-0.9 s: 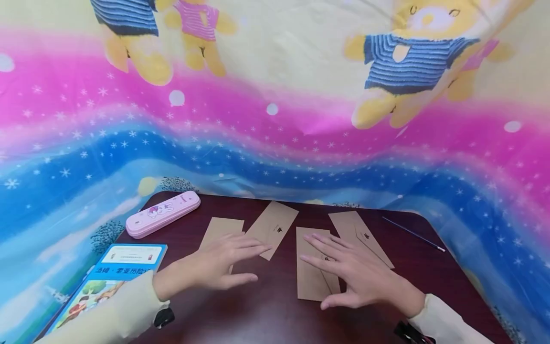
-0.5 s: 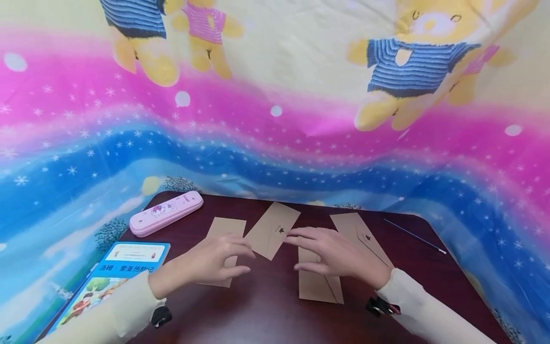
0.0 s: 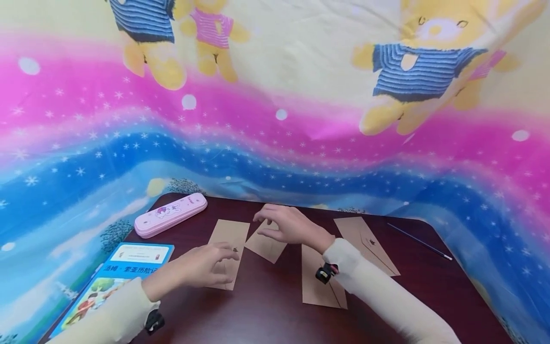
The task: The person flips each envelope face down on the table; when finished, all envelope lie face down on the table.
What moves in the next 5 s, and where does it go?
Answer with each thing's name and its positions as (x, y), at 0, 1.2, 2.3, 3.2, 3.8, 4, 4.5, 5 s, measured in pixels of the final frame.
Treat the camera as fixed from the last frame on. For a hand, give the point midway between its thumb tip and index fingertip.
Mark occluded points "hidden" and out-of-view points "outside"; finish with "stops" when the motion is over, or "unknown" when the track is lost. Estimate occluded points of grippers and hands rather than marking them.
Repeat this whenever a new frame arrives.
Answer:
brown paper envelope: (224, 251) (221, 252) (220, 250) (222, 248) (230, 242) (231, 241) stops
left hand: (238, 272) (201, 281) (196, 279) (202, 281) (217, 281) (222, 283) (227, 281) (234, 256)
right hand: (259, 229) (243, 226) (248, 222) (246, 221) (245, 210) (241, 208) stops

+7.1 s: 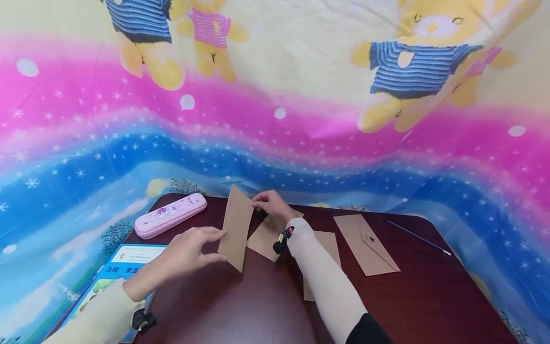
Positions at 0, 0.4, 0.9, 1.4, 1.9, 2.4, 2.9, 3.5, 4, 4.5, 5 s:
brown paper envelope: (236, 227) (233, 226) (228, 230) (222, 240) (224, 244) stops
left hand: (228, 246) (218, 247) (211, 262) (202, 270) (203, 276) (197, 277) (223, 254) (259, 250) (255, 256) (257, 263) (256, 264)
right hand: (254, 205) (256, 198) (250, 199) (245, 214) (247, 225) (247, 224) (269, 208) (302, 212) (302, 221) (298, 220) (298, 215)

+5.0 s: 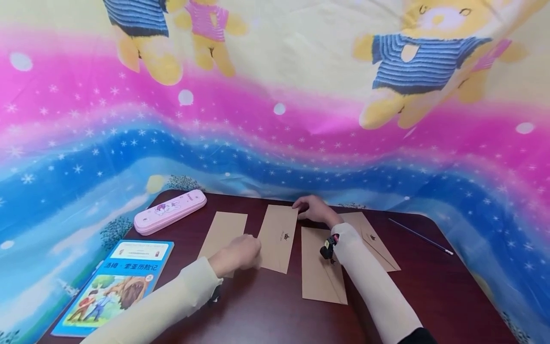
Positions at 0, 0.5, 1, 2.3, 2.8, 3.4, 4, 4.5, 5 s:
brown paper envelope: (278, 238) (275, 235) (276, 238) (278, 235) (278, 235) (276, 228) (272, 231) (270, 244) (267, 249)
left hand: (255, 262) (265, 260) (273, 264) (283, 253) (284, 254) (267, 243) (255, 260) (253, 276) (249, 283)
right hand: (298, 213) (295, 207) (286, 202) (284, 208) (285, 220) (296, 210) (296, 201) (288, 214) (282, 223)

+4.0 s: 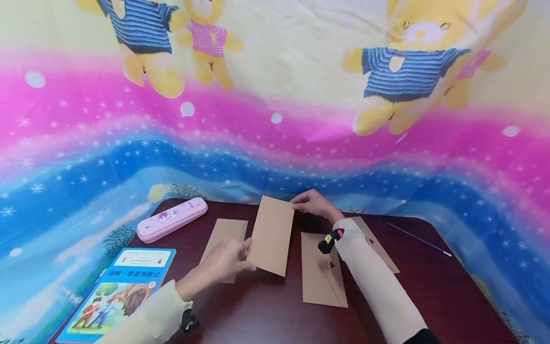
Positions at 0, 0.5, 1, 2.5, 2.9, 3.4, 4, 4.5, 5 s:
brown paper envelope: (272, 235) (269, 248) (267, 253) stops
brown paper envelope: (323, 269) (323, 269) (323, 269) (322, 266) (321, 267) (322, 266) (322, 263) (317, 258) (313, 254)
left hand: (255, 263) (253, 279) (249, 287) (310, 295) (310, 300) (311, 301) (310, 300) (311, 299) (314, 288)
right hand: (294, 206) (287, 219) (282, 228) (332, 240) (334, 240) (338, 234) (331, 228) (322, 220) (318, 217)

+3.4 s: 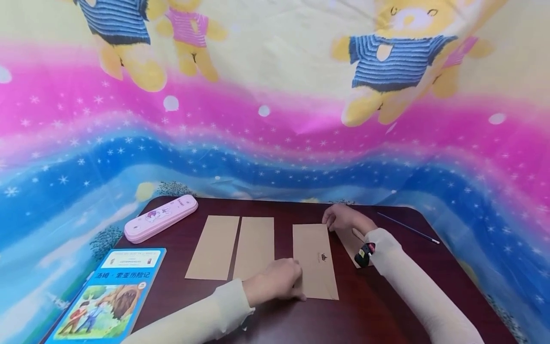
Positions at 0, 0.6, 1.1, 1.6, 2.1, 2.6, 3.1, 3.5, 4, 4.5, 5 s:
brown paper envelope: (314, 260) (314, 257) (309, 252) (305, 249) (304, 247) (304, 247) (302, 247) (299, 245) (304, 242) (306, 245) (302, 250)
left hand: (303, 295) (302, 295) (303, 293) (306, 283) (318, 267) (317, 268) (313, 269) (309, 267) (299, 264) (296, 275) (287, 280)
right hand: (330, 227) (323, 222) (313, 214) (309, 211) (308, 210) (306, 216) (303, 226) (302, 226) (316, 213) (317, 214) (310, 222)

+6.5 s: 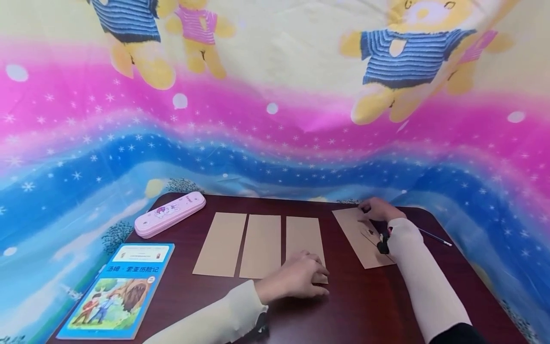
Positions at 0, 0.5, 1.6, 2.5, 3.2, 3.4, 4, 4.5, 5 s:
brown paper envelope: (364, 237) (364, 238) (358, 251) (360, 250) (360, 245) (358, 243) (355, 242) stops
left hand: (331, 287) (336, 291) (347, 280) (349, 279) (358, 273) (362, 266) (372, 258) (374, 262) (372, 264)
right hand: (362, 213) (361, 215) (364, 225) (369, 221) (361, 209) (356, 206) (353, 205) (351, 206) (346, 220)

